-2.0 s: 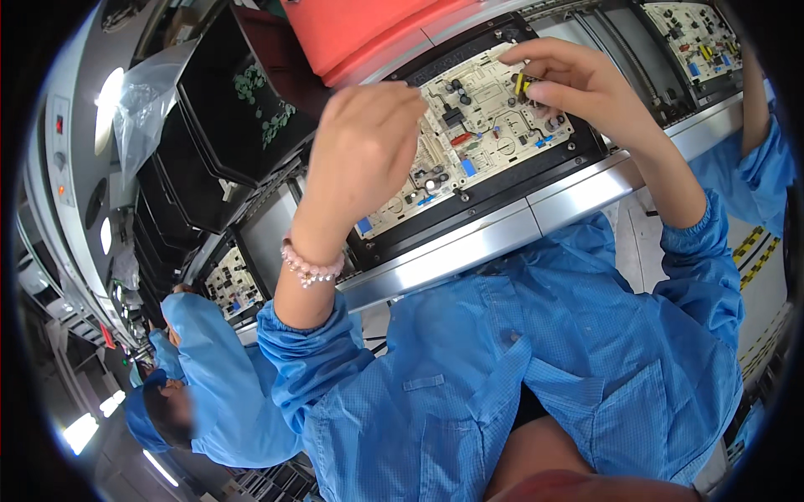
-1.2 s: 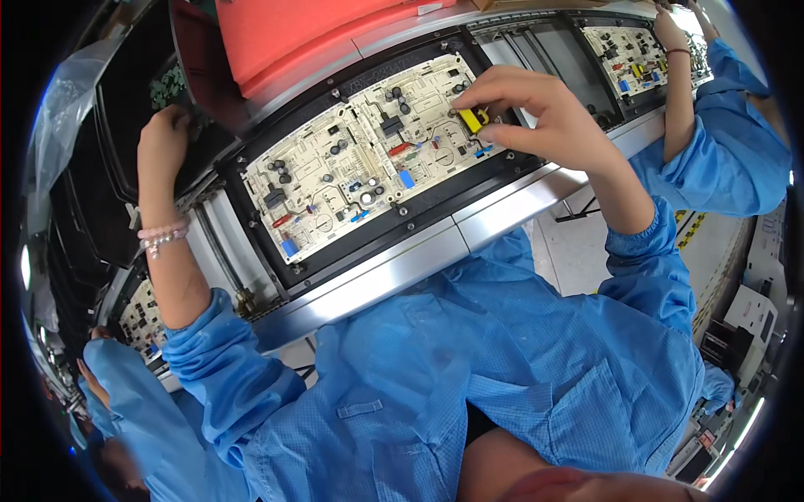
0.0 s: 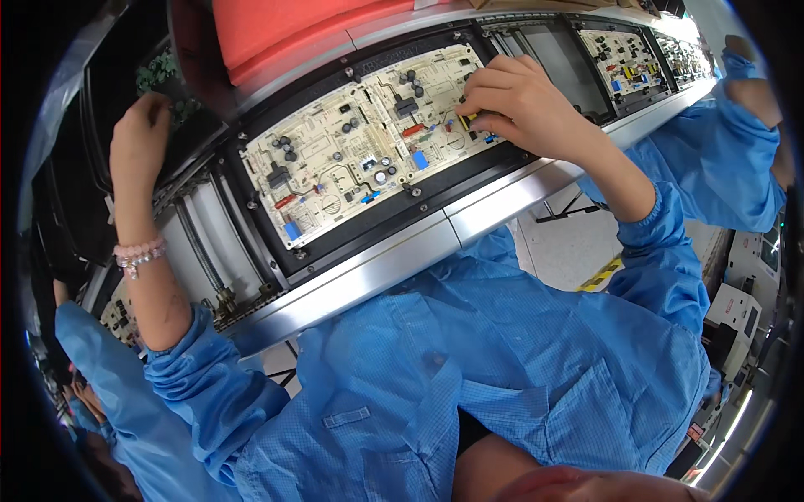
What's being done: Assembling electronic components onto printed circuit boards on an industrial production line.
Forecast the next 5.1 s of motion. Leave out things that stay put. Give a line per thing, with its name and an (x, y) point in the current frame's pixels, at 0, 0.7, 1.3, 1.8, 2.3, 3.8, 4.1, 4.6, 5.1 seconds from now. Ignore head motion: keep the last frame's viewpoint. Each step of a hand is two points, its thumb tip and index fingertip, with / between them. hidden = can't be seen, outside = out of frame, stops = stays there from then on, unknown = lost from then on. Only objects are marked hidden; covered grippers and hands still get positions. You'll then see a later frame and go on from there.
red foam sheet: (299, 28) (304, 11) (247, 22) stops
green disc component: hidden (147, 212) (219, 265) (277, 244) (281, 246) (272, 263) (273, 261) (265, 263) (270, 252)
black multi-pin chip: hidden outside (487, 67) (490, 93) (486, 100) hidden hidden hidden (489, 97)
left hand: (163, 109)/(161, 104) (159, 211)/(156, 202) (214, 276)/(209, 264) (259, 257)/(258, 249) (264, 258)/(263, 250) (256, 273)/(258, 265) (257, 277)/(259, 265) (246, 281)/(246, 267) (250, 270)/(249, 255)
right hand: (481, 129)/(466, 111) outside (496, 69)/(479, 63) (495, 93)/(481, 91) (493, 100)/(482, 96) (507, 99)/(507, 103) (508, 92)/(506, 95) (508, 108)/(507, 101) (500, 93)/(499, 93)

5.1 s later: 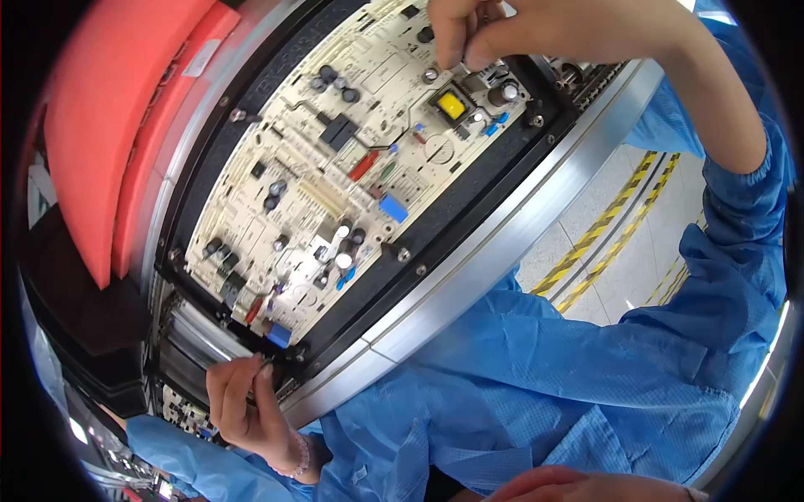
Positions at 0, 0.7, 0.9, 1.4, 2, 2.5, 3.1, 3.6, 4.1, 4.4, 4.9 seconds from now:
yellow transformer: hidden hidden hidden hidden outside (321, 385) (295, 292) (300, 283) (258, 317) (307, 348) (307, 348)
red foam sheet: (113, 107) (113, 107) (113, 107) (113, 107) (113, 107) (113, 107) (113, 107) (113, 107) (113, 107) (91, 122) hidden
green disc component: (268, 360) (229, 345) (211, 327) (256, 328) (261, 304) (271, 311) (271, 311) (271, 311) hidden hidden hidden
black multi-pin chip: (462, 67) (437, 83) hidden hidden hidden hidden hidden hidden hidden hidden hidden
white plastic connector: hidden hidden hidden hidden hidden hidden hidden hidden (108, 413) (215, 421) (252, 455)
left hand: (260, 370)/(252, 360) (237, 333)/(225, 328) (211, 308)/(202, 301) (257, 307)/(249, 302) (261, 289)/(256, 280) unknown
right hand: (478, 50)/(474, 49) outside outside unknown

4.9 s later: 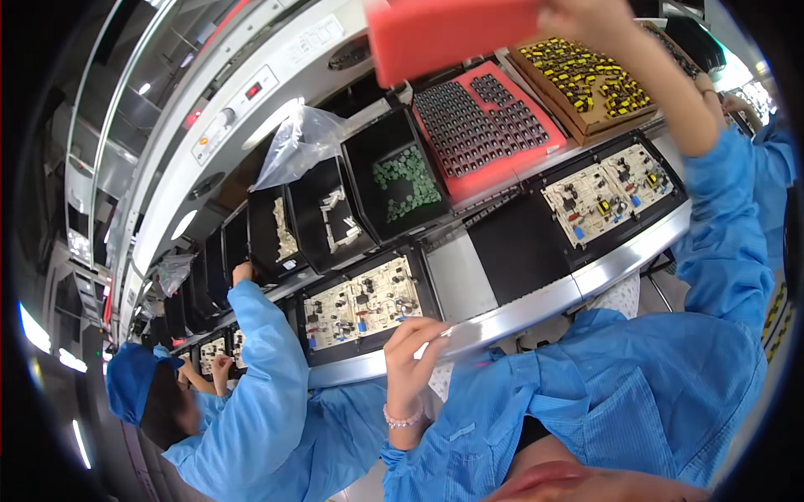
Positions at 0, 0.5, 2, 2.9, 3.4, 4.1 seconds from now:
white plastic connector: (447, 331) (455, 330) (549, 213) (561, 196) (571, 199) hidden
left hand: (442, 335)/(444, 324) (443, 341)/(447, 331) (548, 209)/(535, 214) (561, 191)/(554, 197) (572, 194)/(564, 193) (535, 208)/(520, 216)

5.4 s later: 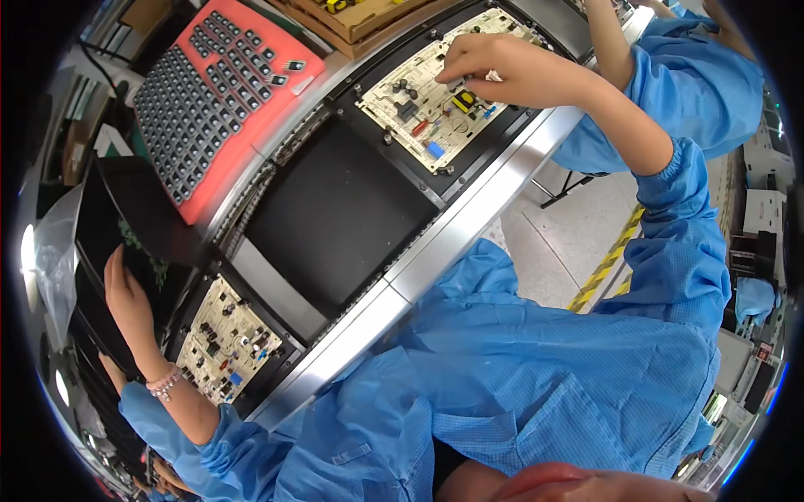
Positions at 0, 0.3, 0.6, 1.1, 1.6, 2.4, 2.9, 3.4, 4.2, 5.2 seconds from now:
black multi-pin chip: (457, 82) (467, 64) (468, 66) (469, 78) (469, 80) (459, 81) hidden hidden hidden hidden
green disc component: hidden hidden hidden hidden hidden (165, 369) (197, 370) (225, 355) (224, 352) (226, 345)
left hand: (123, 268)/(116, 246) (148, 267)/(145, 256) (150, 276)/(143, 269) (143, 278)/(138, 274) (134, 279)/(128, 267) (160, 371)/(153, 364) (198, 369)/(194, 366) (226, 356)/(220, 353) (225, 355)/(223, 352) (229, 351)/(226, 347)
right hand: (471, 83)/(450, 79) (475, 61)/(459, 57) (471, 69)/(458, 66) (476, 75)/(469, 75) (476, 76)/(472, 74) outside (182, 144)/(185, 133) (221, 151)/(205, 124) (263, 112)/(253, 83) (257, 122)/(247, 106)

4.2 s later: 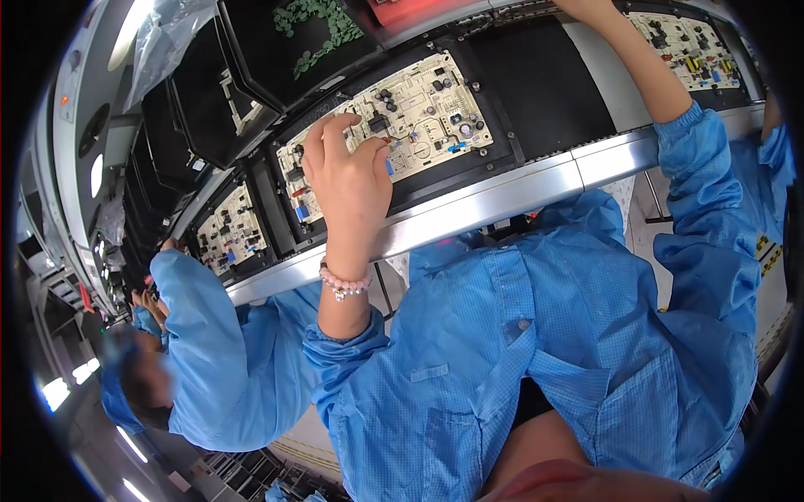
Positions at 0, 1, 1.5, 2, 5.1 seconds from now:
black multi-pin chip: hidden hidden (476, 103) (476, 92) (453, 108)
left hand: (380, 152)/(380, 147) (386, 150)/(387, 143) (226, 121)/(222, 113) (241, 132)/(235, 134) (347, 118)/(336, 103)
right hand: outside outside (485, 119)/(458, 86) (488, 114)/(462, 91) unknown

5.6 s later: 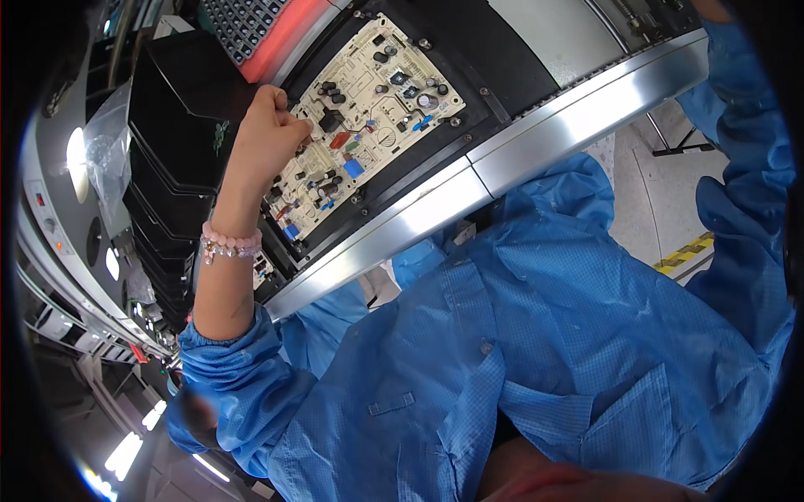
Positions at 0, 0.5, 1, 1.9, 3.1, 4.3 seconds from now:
yellow transformer: hidden hidden (338, 68) (340, 121) (349, 129) (349, 129)
green disc component: hidden hidden hidden hidden (266, 216) (291, 209)
left hand: (304, 124)/(286, 110) (291, 109)/(272, 114) (219, 139)/(220, 126) (206, 146)/(208, 136) (262, 225)/(261, 223) (283, 218)/(279, 214)

